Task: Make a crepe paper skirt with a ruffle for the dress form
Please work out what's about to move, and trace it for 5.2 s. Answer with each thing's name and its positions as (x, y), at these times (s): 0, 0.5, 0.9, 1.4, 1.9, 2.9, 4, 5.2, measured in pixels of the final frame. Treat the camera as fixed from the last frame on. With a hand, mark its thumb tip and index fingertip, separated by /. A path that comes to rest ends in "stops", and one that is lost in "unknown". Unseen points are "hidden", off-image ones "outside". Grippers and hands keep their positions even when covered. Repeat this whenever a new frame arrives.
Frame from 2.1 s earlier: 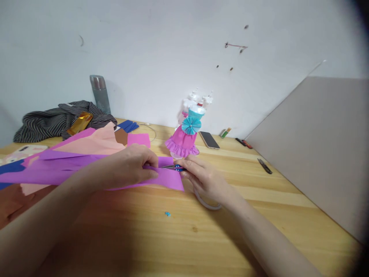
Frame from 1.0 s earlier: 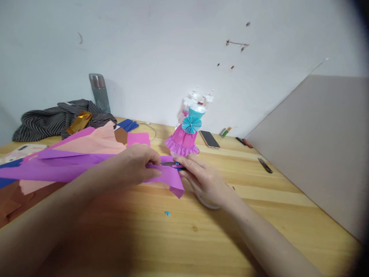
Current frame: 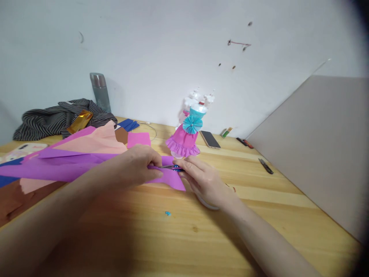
blue thread snips: (175, 168) (175, 167) (174, 168) (173, 168) (172, 169) (182, 178) (177, 167) (174, 170)
large purple crepe paper sheet: (78, 165) (78, 165) (80, 165) (81, 165) (82, 165) (86, 166) (103, 180) (105, 181)
left hand: (156, 172)/(148, 174) (155, 171)/(149, 174) (159, 171)/(153, 176) (159, 170)/(151, 173) (160, 172)/(151, 174) (157, 175)/(150, 178) (143, 168)/(139, 173) (145, 168)/(141, 174)
right hand: (181, 173)/(172, 164) (181, 172)/(172, 162) (179, 173)/(171, 162) (178, 173)/(171, 162) (178, 174)/(170, 164) (170, 180)/(168, 177) (176, 171)/(171, 165) (173, 174)/(168, 165)

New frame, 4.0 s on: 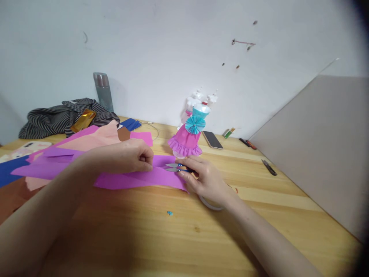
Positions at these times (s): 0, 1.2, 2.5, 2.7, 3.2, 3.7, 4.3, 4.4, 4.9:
large purple crepe paper sheet: (107, 178) (109, 180) (79, 160) (80, 160) (79, 160) (82, 160) (77, 160) (74, 161) (110, 174)
left hand: (146, 167)/(142, 172) (148, 167)/(144, 173) (151, 169)/(147, 177) (152, 168)/(151, 176) (152, 172)/(146, 175) (152, 172)/(149, 180) (151, 174)/(154, 178) (150, 174)/(153, 178) (146, 161)/(141, 166)
right hand: (179, 170)/(174, 165) (176, 174)/(171, 164) (175, 174)/(169, 164) (176, 174)/(170, 163) (178, 174)/(170, 163) (178, 176)/(171, 167) (177, 175)/(173, 171) (177, 175)/(173, 171) (185, 165)/(178, 158)

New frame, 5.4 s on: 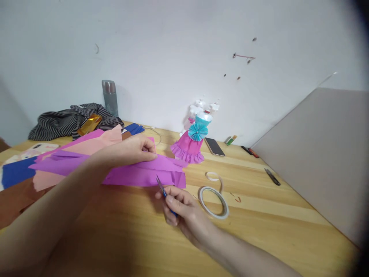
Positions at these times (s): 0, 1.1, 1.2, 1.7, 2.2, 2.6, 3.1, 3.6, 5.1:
large purple crepe paper sheet: (118, 175) (123, 173) (122, 173) (122, 172) (124, 173) (125, 173) (125, 173) (123, 175) (127, 174)
left hand: (152, 157)/(148, 161) (156, 161)/(153, 166) (156, 161)/(153, 165) (156, 162)/(153, 166) (156, 161)/(154, 167) (157, 163)/(154, 167) (158, 165)/(154, 170) stops
right hand: (165, 195)/(160, 199) (166, 183)/(156, 186) (165, 183)/(155, 186) (164, 183)/(155, 186) (163, 184)/(155, 188) (163, 186)/(155, 192) (165, 183)/(158, 188) stops

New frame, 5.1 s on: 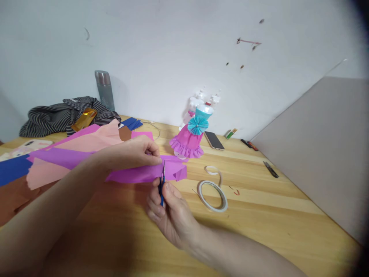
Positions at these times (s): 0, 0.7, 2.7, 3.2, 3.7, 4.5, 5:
blue thread snips: (162, 185) (181, 168) (264, 132) (225, 145) (256, 128) (212, 87) (210, 91)
large purple crepe paper sheet: (118, 175) (114, 174) hidden (75, 157) stops
purple crepe paper strip: (176, 169) (167, 169) (225, 143) (199, 159) (184, 154) (162, 147) (160, 144)
right hand: (164, 183)/(156, 185) (171, 168)/(168, 160) (231, 136)/(233, 142) (200, 149)/(200, 152) (238, 122)/(228, 123) (207, 97)/(209, 103) (202, 96)/(207, 104)

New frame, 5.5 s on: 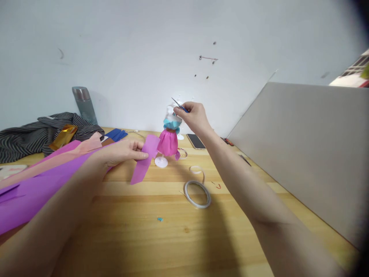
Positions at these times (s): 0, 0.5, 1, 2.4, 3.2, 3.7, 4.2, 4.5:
blue thread snips: (181, 106) (191, 142) (153, 197) (152, 192) stops
purple crepe paper strip: (145, 159) (146, 153) (145, 163) (176, 163) (184, 168) (172, 167) (174, 166) (177, 164)
left hand: (150, 158)/(148, 161) (147, 147)/(147, 148) (156, 148)/(154, 146) (179, 170)/(176, 171) (170, 179)/(168, 179) (165, 166)/(161, 171) (166, 168)/(162, 173) (169, 176)/(167, 179)
right hand: (175, 109)/(178, 115) (181, 144)/(174, 151) (154, 204)/(153, 194) (176, 158)/(180, 160) (179, 163)/(187, 167) (175, 163)/(179, 167) (175, 162)/(180, 166) (177, 160)/(183, 164)

